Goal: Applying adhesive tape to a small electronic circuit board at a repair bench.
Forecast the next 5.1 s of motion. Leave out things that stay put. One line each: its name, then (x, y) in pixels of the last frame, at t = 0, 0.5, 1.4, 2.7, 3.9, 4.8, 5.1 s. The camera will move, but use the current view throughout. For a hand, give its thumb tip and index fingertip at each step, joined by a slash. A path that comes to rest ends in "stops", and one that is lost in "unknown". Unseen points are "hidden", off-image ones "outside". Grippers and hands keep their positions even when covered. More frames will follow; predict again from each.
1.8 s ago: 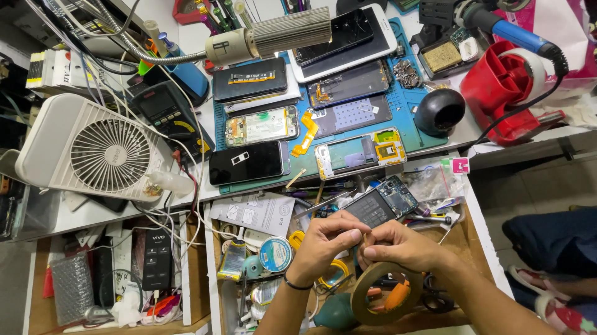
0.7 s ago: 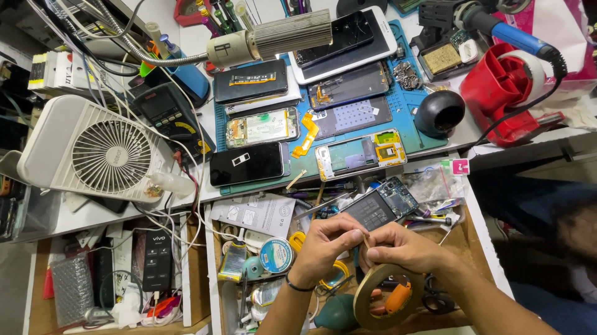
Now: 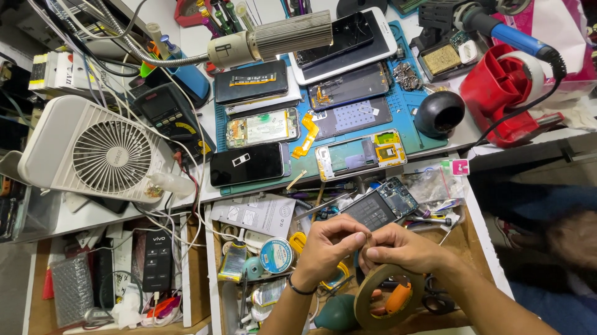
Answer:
thin brown adhesive tape roll: (389, 296) (388, 297) (385, 283) (378, 273) (385, 290) stops
left hand: (364, 235)/(368, 236) (362, 237)/(362, 239) (363, 235)/(356, 226) (358, 228)/(364, 224) (366, 240)/(367, 243) stops
right hand: (368, 254)/(374, 269) (365, 256)/(371, 271) (369, 237)/(371, 252) (364, 241)/(371, 254) (363, 260)/(371, 272) (363, 260)/(367, 273) (363, 262)/(372, 273)

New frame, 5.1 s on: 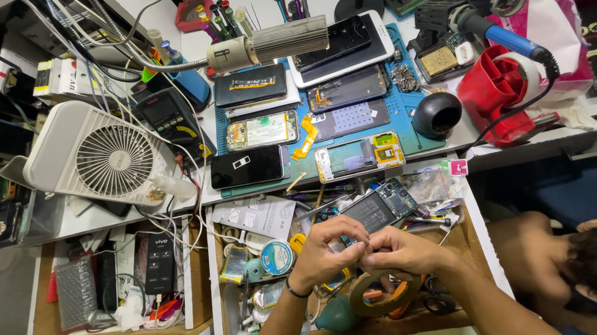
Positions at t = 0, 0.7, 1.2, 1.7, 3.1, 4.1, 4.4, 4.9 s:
thin brown adhesive tape roll: (385, 290) (385, 293) (383, 291) (382, 287) (381, 265) (388, 291) stops
left hand: (365, 244)/(367, 246) (363, 240)/(366, 248) (362, 235)/(362, 241) (355, 228)/(362, 230) (346, 217)/(353, 214) (371, 245)/(372, 245) (368, 243)/(371, 242) (363, 234)/(367, 239)
right hand: (362, 263)/(372, 274) (362, 263)/(372, 274) (362, 258)/(369, 269) (366, 246)/(366, 260) (373, 224)/(368, 237) (364, 262)/(363, 273) (364, 259)/(364, 272) (366, 256)/(365, 267)

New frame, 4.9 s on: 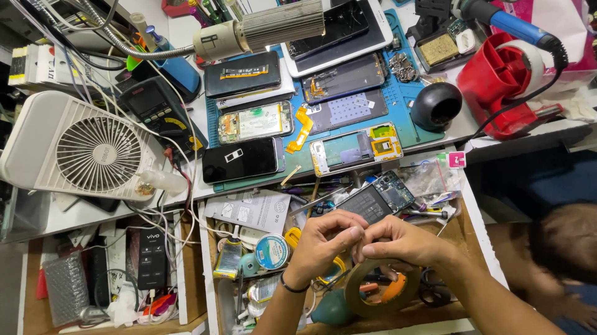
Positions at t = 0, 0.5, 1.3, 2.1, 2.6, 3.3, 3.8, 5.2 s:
thin brown adhesive tape roll: (382, 287) (382, 285) (376, 267) (389, 291) (391, 287) (398, 280) (389, 284) (404, 285)
left hand: (358, 230)/(362, 236) (355, 227)/(365, 225) (359, 237)/(355, 233) (365, 243)/(366, 242) (362, 239)/(364, 247) (363, 238)/(363, 242) (360, 228)/(358, 208) (358, 229)/(369, 223)
right hand: (362, 253)/(360, 263) (363, 246)/(357, 259) (366, 220)/(361, 229) (358, 263)/(362, 273) (360, 262)/(358, 271) (370, 260)/(366, 267) (364, 245)/(361, 256) (376, 232)/(374, 254)

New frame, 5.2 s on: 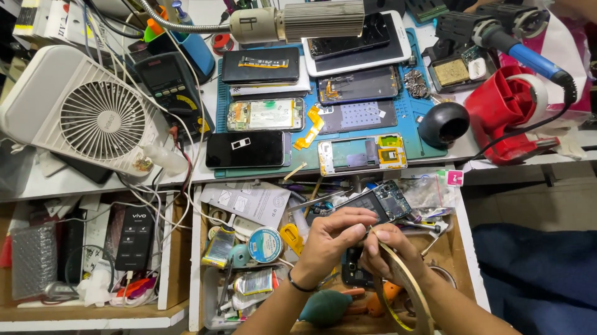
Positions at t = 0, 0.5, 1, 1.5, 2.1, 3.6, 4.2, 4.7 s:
thin brown adhesive tape roll: (401, 287) (412, 281) (411, 282) (411, 282) (416, 280) stops
right hand: (378, 234)/(373, 255) (373, 236)/(372, 257) (370, 243)/(371, 258) (372, 238)/(369, 258) stops

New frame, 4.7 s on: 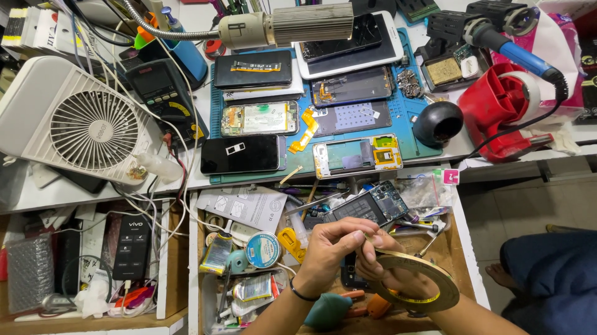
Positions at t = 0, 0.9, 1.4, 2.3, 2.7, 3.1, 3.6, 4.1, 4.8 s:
left hand: (362, 234)/(371, 235) (360, 234)/(371, 236) (364, 232)/(375, 236) (364, 232)/(375, 234) (364, 231)/(375, 234) (363, 232)/(374, 236) (363, 231)/(375, 232) (363, 231)/(374, 220) (364, 234)/(374, 236)

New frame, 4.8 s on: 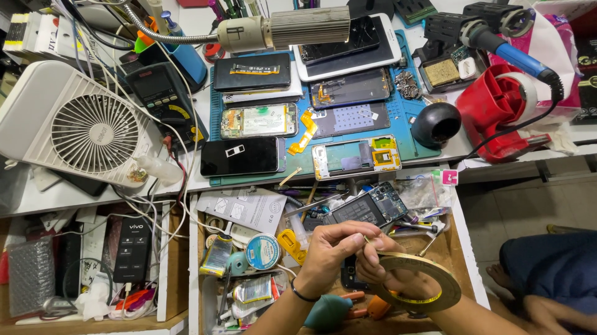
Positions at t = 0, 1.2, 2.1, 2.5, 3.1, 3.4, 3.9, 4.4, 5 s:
thin brown adhesive tape roll: (417, 282) (414, 283) (417, 284) (416, 283) (420, 282) (427, 274) (420, 200) (386, 154) (384, 151)
left hand: (363, 236)/(373, 237) (360, 236)/(371, 238) (364, 237)/(375, 237) (362, 236)/(372, 239) (356, 222)/(356, 201) (329, 90)/(322, 54) (313, 2)/outside (341, 98)/(350, 87) (343, 97)/(349, 90)
right hand: (372, 244)/(376, 265) (371, 241)/(371, 263) (372, 241)/(376, 262) (372, 242)/(374, 264) (374, 237)/(377, 257) (383, 226)/(385, 246) (389, 144)/(384, 157) (364, 103)/(363, 117) (360, 101)/(361, 115)

